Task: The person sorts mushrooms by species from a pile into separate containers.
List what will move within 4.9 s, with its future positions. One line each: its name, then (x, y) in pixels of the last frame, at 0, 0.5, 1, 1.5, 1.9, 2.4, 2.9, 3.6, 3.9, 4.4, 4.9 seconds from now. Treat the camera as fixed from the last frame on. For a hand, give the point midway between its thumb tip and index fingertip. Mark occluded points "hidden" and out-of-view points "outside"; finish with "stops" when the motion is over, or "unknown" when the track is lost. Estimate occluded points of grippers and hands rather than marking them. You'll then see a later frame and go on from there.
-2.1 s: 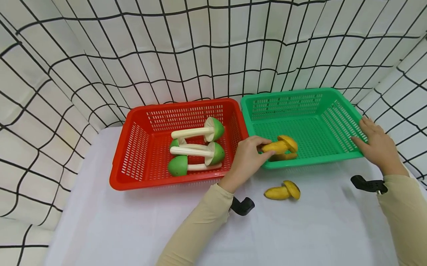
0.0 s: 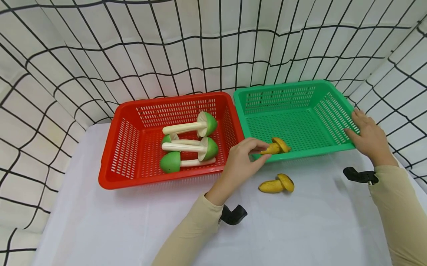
yellow mushroom with brownish cap: (277, 185) (277, 185) (277, 185) (277, 185) (278, 185) (278, 185) (278, 184) (280, 183) (280, 182) (281, 181) (286, 182)
left hand: (261, 152) (262, 180) (255, 185) (259, 187) (260, 187) (259, 187) (260, 186) (262, 185) (262, 184) (263, 184) (266, 184)

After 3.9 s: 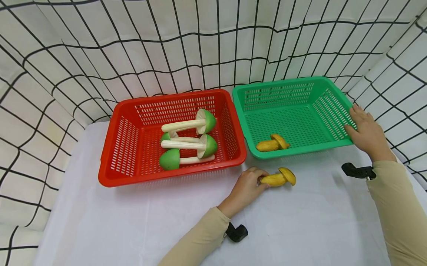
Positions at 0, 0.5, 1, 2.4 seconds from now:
yellow mushroom with brownish cap: (279, 179) (280, 178) (284, 179) (275, 149)
left hand: (261, 181) (261, 181) (264, 181) (255, 151)

